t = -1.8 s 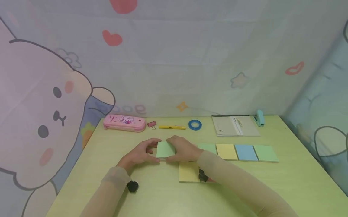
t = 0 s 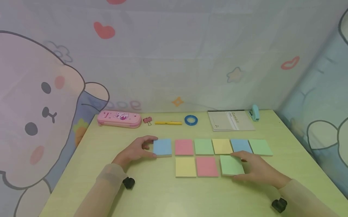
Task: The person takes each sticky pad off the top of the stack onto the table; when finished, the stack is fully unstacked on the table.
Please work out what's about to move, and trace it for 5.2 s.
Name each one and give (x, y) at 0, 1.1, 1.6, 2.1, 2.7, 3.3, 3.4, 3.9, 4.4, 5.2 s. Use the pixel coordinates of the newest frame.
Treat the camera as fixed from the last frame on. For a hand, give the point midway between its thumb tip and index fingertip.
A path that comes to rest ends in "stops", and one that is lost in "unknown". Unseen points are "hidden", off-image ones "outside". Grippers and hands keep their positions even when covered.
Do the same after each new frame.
blue sticky pad: (162, 146) (162, 146) (162, 146) (162, 146) (162, 146) (162, 146) (162, 146) (161, 148) (163, 146) (224, 148)
right hand: (226, 162) (228, 163) (227, 163) (227, 163) (224, 156) (174, 143) (170, 142) (162, 145) (164, 143) (220, 146)

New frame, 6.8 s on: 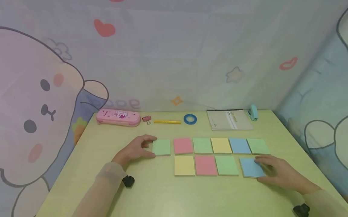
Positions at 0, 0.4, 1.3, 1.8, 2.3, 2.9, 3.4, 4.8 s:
green sticky pad: (161, 147) (161, 147) (161, 147) (161, 147) (161, 147) (161, 147) (160, 145) (246, 150)
right hand: (249, 166) (245, 164) (239, 152) (192, 141) (165, 140) (161, 144) (160, 143) (239, 148)

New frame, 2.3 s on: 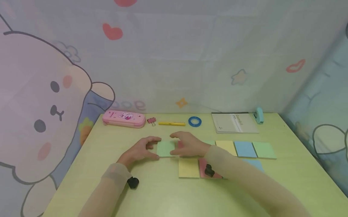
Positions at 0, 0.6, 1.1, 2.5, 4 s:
green sticky pad: (165, 149) (165, 149) (164, 147) (252, 153) (277, 171)
right hand: (170, 142) (165, 146) (165, 144) (244, 151) (272, 168)

